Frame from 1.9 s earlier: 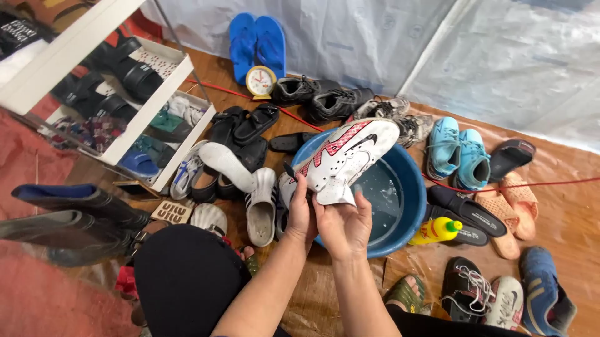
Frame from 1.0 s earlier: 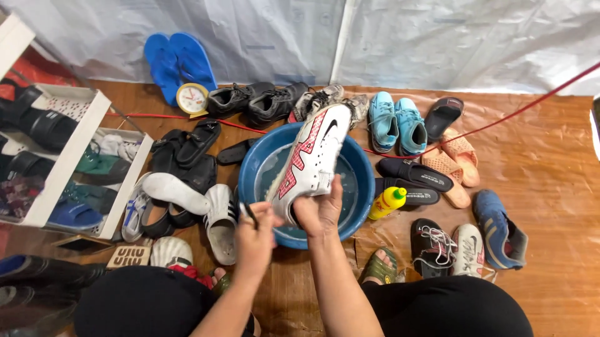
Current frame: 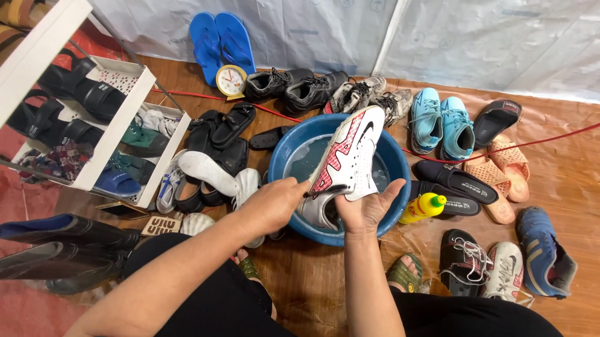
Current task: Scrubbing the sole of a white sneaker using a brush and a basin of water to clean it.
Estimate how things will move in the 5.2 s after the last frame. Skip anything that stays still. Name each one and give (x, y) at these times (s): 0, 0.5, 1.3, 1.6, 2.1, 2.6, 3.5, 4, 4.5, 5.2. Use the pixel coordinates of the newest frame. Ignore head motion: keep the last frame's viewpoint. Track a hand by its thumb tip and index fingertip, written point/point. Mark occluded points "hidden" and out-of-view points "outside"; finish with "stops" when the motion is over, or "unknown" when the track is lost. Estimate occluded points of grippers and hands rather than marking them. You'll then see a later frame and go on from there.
white sneaker with red lettering: (347, 164) (338, 168) (328, 166) (315, 173) (316, 174) (312, 167) (320, 167) (326, 166) stops
small black scrubbing brush: (309, 183) (308, 178) (309, 156) (290, 121) (295, 147) (299, 147) (306, 146) (308, 144) (297, 135) (299, 137)
left hand: (297, 196)/(309, 180) (291, 179)/(300, 175) (290, 155)/(292, 157) (275, 129)/(268, 135) (281, 146)/(277, 152) (283, 151)/(277, 154) (289, 152)/(282, 159) (291, 148)/(285, 155) (281, 142)/(280, 149) (285, 143)/(282, 150)
right hand: (405, 182)/(360, 150) (396, 183)/(347, 155) (375, 175)/(335, 157) (362, 172)/(322, 162) (355, 174)/(319, 169) (337, 178)/(323, 170) (301, 193)/(312, 168) (299, 190)/(322, 165) (316, 179)/(324, 161) (345, 182)/(323, 174)

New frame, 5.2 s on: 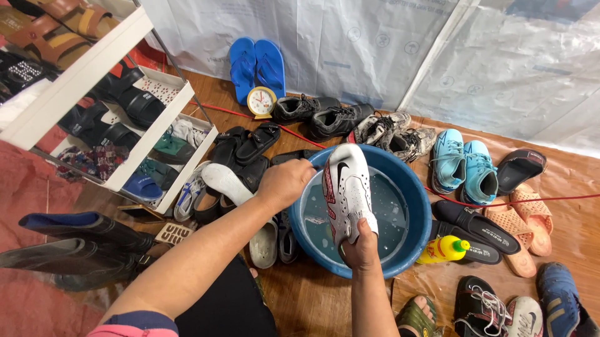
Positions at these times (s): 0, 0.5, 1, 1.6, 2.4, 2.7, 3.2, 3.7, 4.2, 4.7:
white sneaker with red lettering: (348, 197) (352, 197) (365, 210) (370, 216) (348, 216) (348, 212) (360, 205) (365, 212) (371, 212) (364, 210)
small black scrubbing brush: (326, 165) (304, 156) (313, 166) (323, 177) (328, 171) (340, 188) (349, 193) (335, 193) (327, 167) (338, 177)
left hand: (312, 169)/(307, 175) (293, 165)/(290, 168) (310, 224)/(306, 227) (304, 185)/(305, 184) (308, 175)/(301, 185) (320, 188)/(315, 194) (326, 193)/(319, 197) (317, 190)/(313, 195) (304, 173)/(300, 174) (313, 175)/(303, 181)
right hand: (367, 214)/(345, 203) (385, 214)/(358, 202) (406, 205)/(372, 202) (406, 203)/(378, 207) (381, 204)/(361, 210) (369, 207)/(358, 212) (323, 219)/(348, 199) (312, 220)/(342, 205) (320, 227)/(349, 207) (316, 226)/(342, 208)

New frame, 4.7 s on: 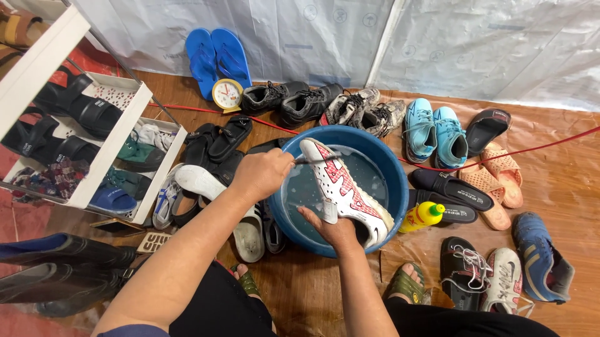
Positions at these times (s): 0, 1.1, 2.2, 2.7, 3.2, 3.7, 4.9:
white sneaker with red lettering: (345, 190) (351, 187) (336, 183) (348, 183) (369, 183) (368, 186) (365, 186)
small black scrubbing brush: (314, 160) (308, 153) (264, 139) (279, 130) (327, 162) (326, 161) (312, 174)
left hand: (289, 162)/(280, 169) (289, 162)/(288, 167) (285, 148)/(276, 154) (296, 152)/(279, 145) (299, 170)/(296, 178) (301, 172)/(298, 181) (300, 175)/(290, 188)
right hand: (299, 212)/(324, 190) (308, 200)/(330, 172) (382, 201)/(349, 167) (413, 195)/(358, 164) (408, 214)/(368, 171) (363, 223)/(363, 179) (312, 215)/(337, 194)

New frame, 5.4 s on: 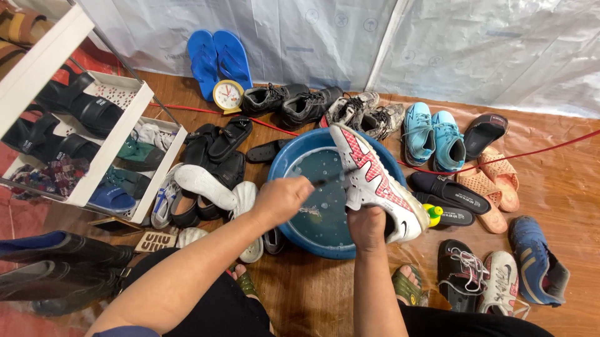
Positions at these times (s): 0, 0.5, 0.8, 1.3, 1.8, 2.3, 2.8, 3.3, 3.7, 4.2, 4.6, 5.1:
white sneaker with red lettering: (375, 183) (371, 178) (369, 176) (367, 178) (374, 186) (367, 188) (365, 188) (364, 188) (349, 192) (349, 185) (348, 186) (377, 184)
small black scrubbing brush: (330, 179) (326, 171) (326, 167) (340, 191) (329, 180) (335, 192) (342, 198) (345, 194) (319, 178) (350, 209) (330, 194) (299, 177)
left hand: (309, 187)/(302, 197) (308, 182)/(302, 190) (308, 176)/(301, 183) (315, 193)/(310, 200) (309, 185)/(304, 193) (313, 195)/(310, 200) (312, 196)/(308, 201) (313, 195)/(305, 203) (304, 184)/(295, 193) (323, 209)/(310, 217) (313, 197)/(300, 204) (287, 182)/(284, 185)
right hand: (380, 208)/(358, 173) (395, 209)/(373, 168) (413, 210)/(376, 167) (407, 212)/(368, 167) (347, 215)/(347, 177) (317, 225)/(338, 188) (310, 223)/(339, 177) (307, 216)/(338, 177) (300, 222)/(327, 185) (317, 214)/(323, 211) (306, 213)/(324, 193) (327, 199)/(348, 195)

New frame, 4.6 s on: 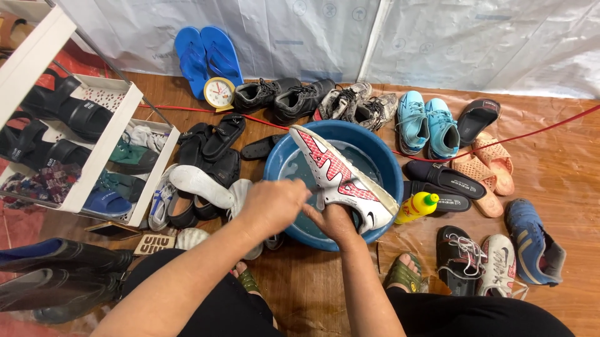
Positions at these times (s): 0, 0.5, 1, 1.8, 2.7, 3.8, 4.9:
white sneaker with red lettering: (342, 180) (370, 176) (351, 174) (362, 176) (345, 181) (336, 185) (332, 183)
small black scrubbing brush: (323, 188) (293, 172) (305, 177) (329, 188) (323, 187) (321, 189) (319, 176)
left hand: (306, 192)/(294, 199) (281, 178)/(278, 181) (291, 204)/(290, 207) (299, 192)/(299, 195) (298, 189)/(292, 195) (297, 195)/(285, 201) (296, 182)/(283, 188)
right hand: (301, 209)/(319, 188) (321, 194)/(343, 189) (308, 199)/(327, 201) (319, 197)/(334, 187) (300, 202)/(320, 194) (335, 214)/(321, 193) (295, 215)/(310, 202)

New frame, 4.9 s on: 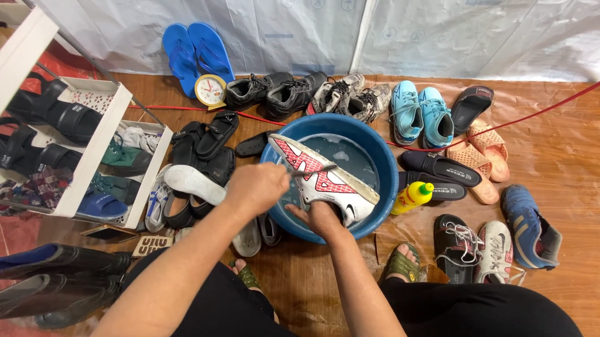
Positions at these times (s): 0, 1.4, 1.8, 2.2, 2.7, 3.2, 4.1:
white sneaker with red lettering: (324, 178) (317, 180) (313, 184) (325, 185) (319, 182) (317, 182) (327, 178)
small black scrubbing brush: (310, 171) (339, 201) (323, 187) (350, 205) (316, 178) (322, 196) (327, 198)
left hand: (287, 178)/(275, 185) (310, 196)/(297, 197) (298, 188)/(283, 190) (319, 202)/(306, 202) (288, 182)/(275, 187) (296, 191)/(284, 194) (297, 194)/(283, 196)
right hand: (289, 211)/(304, 198) (336, 192)/(308, 181) (272, 217)/(293, 211) (300, 208)/(302, 201) (278, 213)/(297, 213) (276, 212)/(298, 211) (289, 201)/(306, 205)

